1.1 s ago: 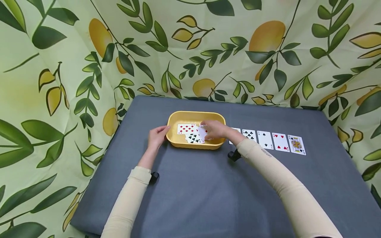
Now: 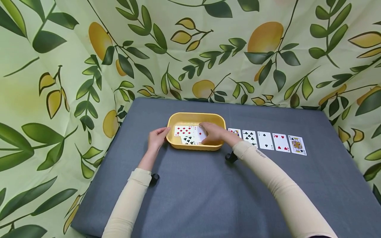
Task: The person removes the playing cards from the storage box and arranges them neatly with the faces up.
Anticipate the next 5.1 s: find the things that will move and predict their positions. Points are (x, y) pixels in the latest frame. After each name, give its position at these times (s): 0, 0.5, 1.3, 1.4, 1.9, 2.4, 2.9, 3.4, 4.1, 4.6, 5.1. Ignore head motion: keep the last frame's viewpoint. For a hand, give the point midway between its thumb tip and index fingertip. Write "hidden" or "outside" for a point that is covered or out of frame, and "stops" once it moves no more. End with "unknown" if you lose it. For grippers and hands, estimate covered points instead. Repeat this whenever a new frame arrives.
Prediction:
ace of diamonds card: (201, 134) (200, 132) (230, 128) (235, 131) (244, 152) (241, 158) (241, 158) (241, 157) (236, 162) stops
right hand: (202, 133) (202, 133) (231, 129) (236, 133) (245, 154) (242, 159) (242, 160) (240, 153) (221, 133) (195, 132) (183, 136)

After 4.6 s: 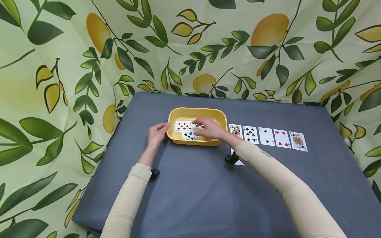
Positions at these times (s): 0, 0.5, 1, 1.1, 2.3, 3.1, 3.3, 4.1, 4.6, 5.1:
ten of diamonds card: (185, 126) (180, 126) (187, 131) (186, 129) (183, 132) (189, 128) (195, 127) (246, 141) (259, 153) (258, 156)
right hand: (195, 128) (183, 132) (188, 132) (187, 133) (185, 131) (192, 128) (198, 127) (249, 144) (263, 154) (260, 158)

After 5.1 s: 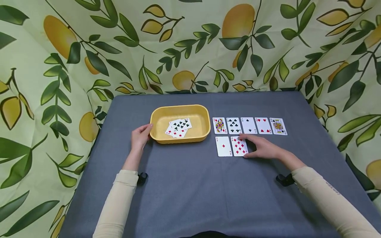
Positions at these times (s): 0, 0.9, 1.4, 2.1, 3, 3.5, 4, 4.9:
nine of clubs card: (182, 124) (182, 124) (182, 124) (182, 124) (174, 128) stops
right hand: (243, 148) (240, 145) (229, 134) (193, 121) (180, 129) stops

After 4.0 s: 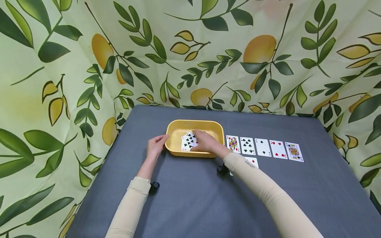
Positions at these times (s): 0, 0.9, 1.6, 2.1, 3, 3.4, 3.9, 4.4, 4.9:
nine of clubs card: (190, 141) (190, 140) (204, 138) (232, 142) (272, 167) (272, 169) (271, 168) (270, 167) (268, 165)
right hand: (193, 142) (191, 141) (206, 141) (235, 144) (274, 169) (274, 171) (272, 171) (270, 168) (261, 156)

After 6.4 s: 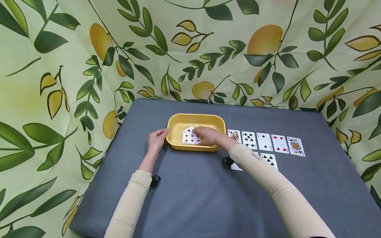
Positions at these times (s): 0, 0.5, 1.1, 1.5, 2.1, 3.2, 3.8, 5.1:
six of diamonds card: (191, 138) (193, 135) (195, 135) (195, 135) (195, 135) (195, 136) (198, 133) (281, 156)
right hand: (196, 138) (198, 137) (195, 136) (196, 134) (197, 134) (197, 135) (199, 134) (283, 157)

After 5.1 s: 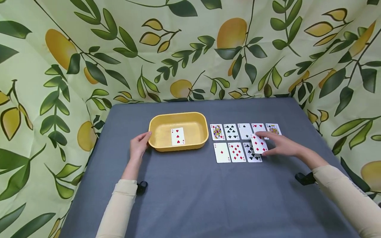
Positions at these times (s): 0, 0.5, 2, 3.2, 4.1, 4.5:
six of diamonds card: (259, 143) (268, 151) (265, 152) stops
right hand: (261, 145) (271, 153) (227, 128) (182, 133) stops

